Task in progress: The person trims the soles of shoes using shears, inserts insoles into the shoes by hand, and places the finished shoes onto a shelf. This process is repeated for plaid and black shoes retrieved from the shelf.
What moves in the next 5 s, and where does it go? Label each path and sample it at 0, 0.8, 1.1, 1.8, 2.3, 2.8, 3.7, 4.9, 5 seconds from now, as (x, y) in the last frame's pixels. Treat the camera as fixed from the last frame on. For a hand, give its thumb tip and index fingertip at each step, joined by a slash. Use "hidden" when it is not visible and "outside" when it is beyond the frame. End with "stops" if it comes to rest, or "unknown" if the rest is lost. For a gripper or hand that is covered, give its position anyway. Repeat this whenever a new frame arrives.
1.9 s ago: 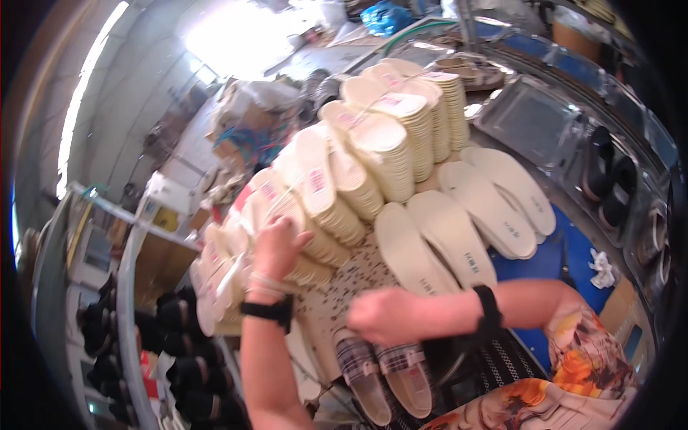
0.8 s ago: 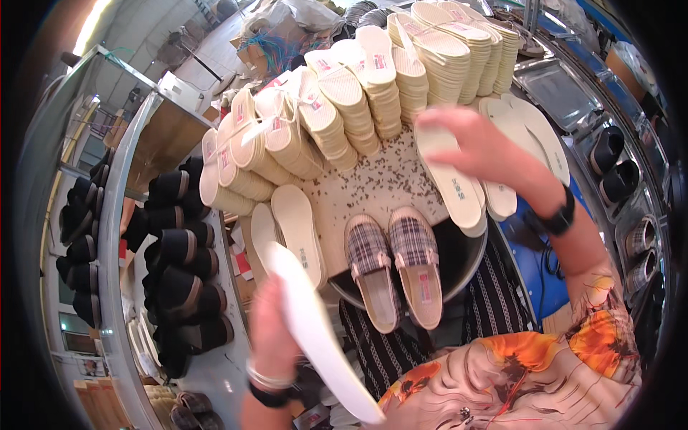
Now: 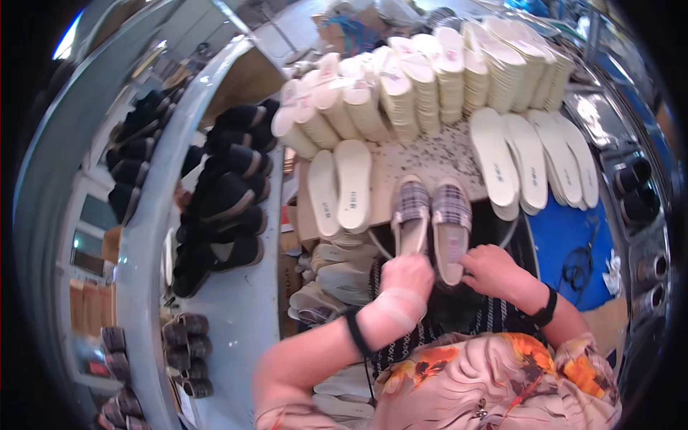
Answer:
pair of plaid slip-on shoes: (431, 226) (417, 241) (257, 399) hidden hidden hidden hidden (198, 402) (198, 402)
pair of black slip-on shoes: (635, 190) (635, 190) (635, 190) (635, 190) (636, 157) (615, 140) (432, 220) (398, 285) (394, 274)
black-handled shears: (579, 263) (579, 263) (579, 263) (579, 263) (579, 263) (579, 263) (580, 256) (476, 272) (480, 281)
left hand: (414, 270)/(413, 265) (404, 244)/(402, 240) (248, 405)/(246, 397) (321, 350)/(320, 333) (465, 277)/(469, 262) (467, 253)/(464, 224) (430, 236)/(410, 239) (373, 303)/(379, 287) (371, 294)/(377, 278)
right hand: (465, 278)/(465, 265) (467, 274)/(457, 259) (396, 288)/(384, 279) (495, 252)/(492, 236) (605, 151)/(612, 150) (607, 171)/(614, 184) (576, 255)/(589, 251) (481, 297)/(480, 266) (483, 305)/(480, 272)

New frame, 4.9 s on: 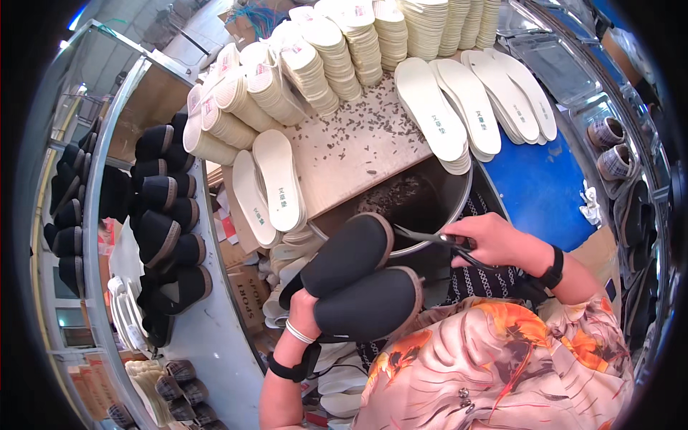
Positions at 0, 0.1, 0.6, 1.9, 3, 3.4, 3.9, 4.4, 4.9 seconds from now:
pair of black slip-on shoes: (357, 279) (349, 268) (288, 256) (381, 199) (367, 210) stops
black-handled shears: (443, 243) (450, 254) (414, 260) (565, 219) stops
white insole with green print: (253, 197) (253, 197) (253, 197) (253, 197) (254, 192) (272, 190) (372, 187) (349, 231) (361, 246)
white insole with green print: (277, 180) (277, 180) (277, 180) (277, 180) (281, 173) (356, 175) (390, 201) (428, 210) (419, 239)
left hand: (339, 301)/(340, 282) (334, 292)/(335, 273) (314, 304)/(315, 292) (385, 244)/(356, 222) (284, 227)/(276, 221) (297, 274)/(282, 251) (397, 238)/(355, 205) (361, 256)/(346, 246) (365, 254)/(361, 250)
right hand: (456, 268)/(446, 234) (460, 277)/(448, 242) (432, 282)/(423, 250) (421, 234)/(425, 185) (300, 218)/(299, 206) (430, 205)/(412, 198) (408, 237)/(403, 188) (441, 231)/(446, 219) (416, 245)/(416, 243)

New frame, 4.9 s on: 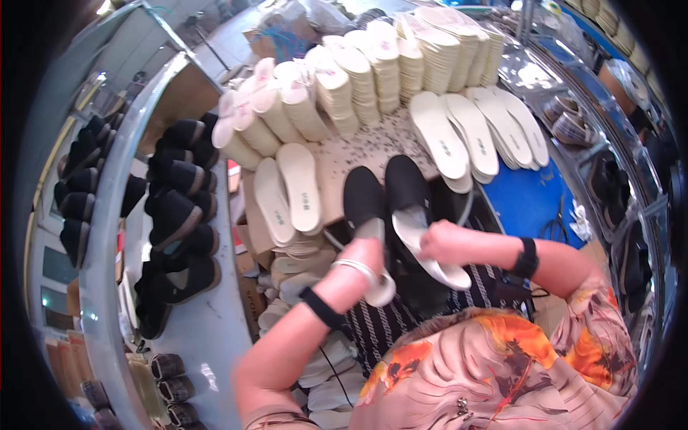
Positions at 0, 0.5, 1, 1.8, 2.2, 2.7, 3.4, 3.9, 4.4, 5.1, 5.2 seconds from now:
pair of black slip-on shoes: (388, 210) (388, 210) (388, 210) (391, 214) (379, 234) (163, 254) (164, 258) stops
pair of plaid slip-on shoes: (568, 120) (568, 120) (568, 120) (568, 120) (568, 120) (568, 120) (551, 87) (545, 75) (395, 217) (387, 226) (385, 228)
white insole with green print: (373, 258) (390, 269) (377, 263) (386, 261) hidden hidden hidden hidden hidden hidden hidden
white insole with green print: (428, 249) (425, 257) (412, 246) (419, 229) (408, 255) hidden hidden hidden hidden hidden hidden
left hand: (377, 265)/(372, 262) (385, 241)/(385, 244) (382, 262)/(375, 240) (400, 230)/(387, 236) (370, 252)/(367, 266) (161, 258)/(165, 260) (262, 236)/(255, 227) (393, 217)/(386, 207) (363, 240)/(343, 231) (381, 242)/(381, 238) (372, 250)/(373, 234)
right hand: (425, 255)/(424, 254) (418, 234)/(419, 234) (416, 233)/(417, 232) (426, 245)/(424, 237) (451, 235)/(447, 223) (447, 261)/(445, 252) (529, 89)/(532, 82) (564, 83)/(562, 88) (427, 264)/(420, 241) (580, 237)/(579, 228) (557, 216)/(551, 197)

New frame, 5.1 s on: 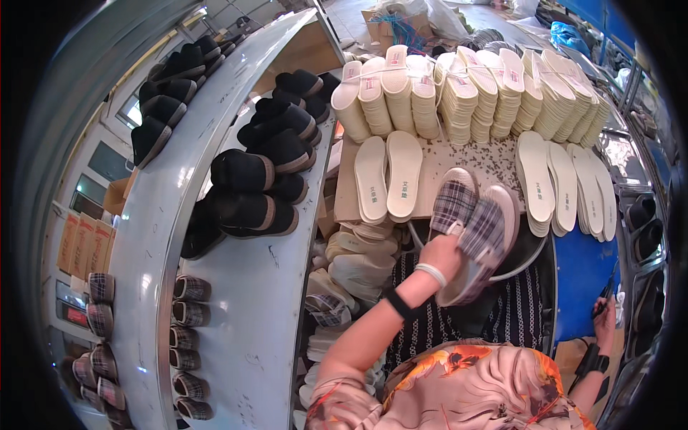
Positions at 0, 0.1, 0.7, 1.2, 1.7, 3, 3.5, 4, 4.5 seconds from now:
pair of plaid slip-on shoes: (471, 231) (473, 231) (435, 266) (430, 245) (401, 225) (433, 241) (458, 234) stops
black-handled shears: (606, 296) (604, 292) (509, 252) (502, 274) (485, 259) (520, 270) (587, 313) hidden hidden
white insole with pink label: (480, 71) (480, 71) (480, 71) (480, 71) (480, 71) (480, 71) (480, 71) (475, 70) (462, 43)
left hand: (457, 244)/(458, 241) (452, 247)/(457, 234) (409, 277)/(416, 261) (404, 253)/(407, 243) (398, 246)/(414, 238) (428, 226)/(432, 221) (457, 243)/(451, 236) (486, 100)/(469, 86) (420, 21)/(424, 18)
right hand: (611, 315)/(613, 307) (603, 284)/(603, 266) (511, 273)/(516, 239) (513, 290)/(514, 266) (493, 283)/(499, 250) (519, 285)/(524, 266) (591, 283)/(599, 275) (503, 97)/(505, 85) (517, 94)/(517, 93)

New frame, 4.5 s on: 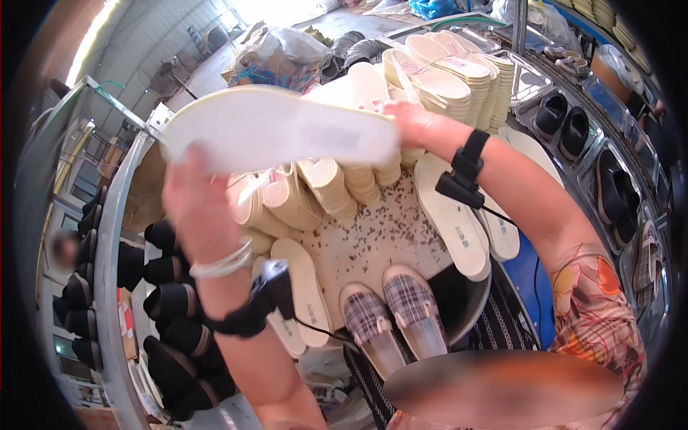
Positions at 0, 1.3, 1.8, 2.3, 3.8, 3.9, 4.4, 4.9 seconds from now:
black-handled shears: hidden (566, 336) (566, 336) (567, 316) (428, 418) (427, 415) (457, 421) (572, 303)
white insole with pink label: (371, 91) (413, 331) (428, 327) stops
white insole with pink label: (277, 129) (370, 336) (385, 342) (385, 342) (385, 342) (385, 342) (385, 342) hidden
left hand: (201, 151)/(209, 134) (385, 359)/(383, 352) (431, 373)/(417, 368) (430, 372)/(430, 366) (427, 372)/(435, 371) (428, 372)/(436, 371) (364, 400)/(365, 396) (416, 316)/(404, 314)
right hand: (388, 128)/(388, 124) (435, 347)/(435, 344) (555, 280)/(564, 267) (564, 280)/(579, 266) (466, 373)/(462, 374) (462, 369)/(458, 372) (479, 383)/(476, 377) (571, 259)/(573, 256)

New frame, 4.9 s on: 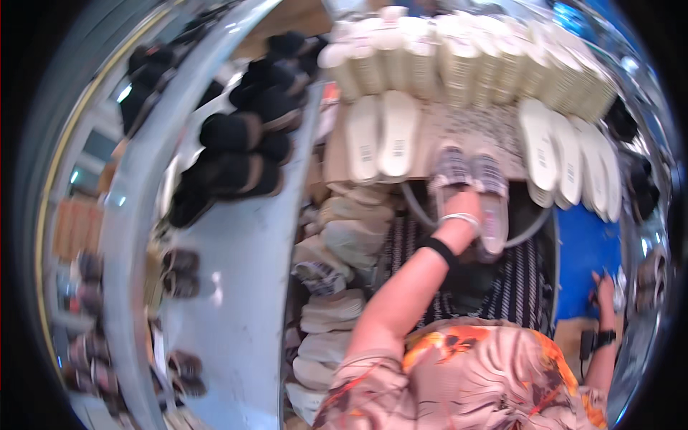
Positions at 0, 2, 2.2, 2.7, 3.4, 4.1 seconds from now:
stacked bunch of black shoes: (253, 118) (271, 115) (259, 124) (276, 119) (300, 138) (248, 109)
left hand: (485, 204)/(474, 200) (181, 214)/(175, 211) (218, 229)/(207, 211) (284, 222)/(258, 213) (289, 224)/(265, 218) (252, 195)/(237, 199)
right hand: (600, 276)/(602, 278) (238, 178)/(236, 173) (238, 87)/(240, 83) (335, 45)/(334, 34) (312, 75)/(313, 76) (282, 75)/(302, 63)

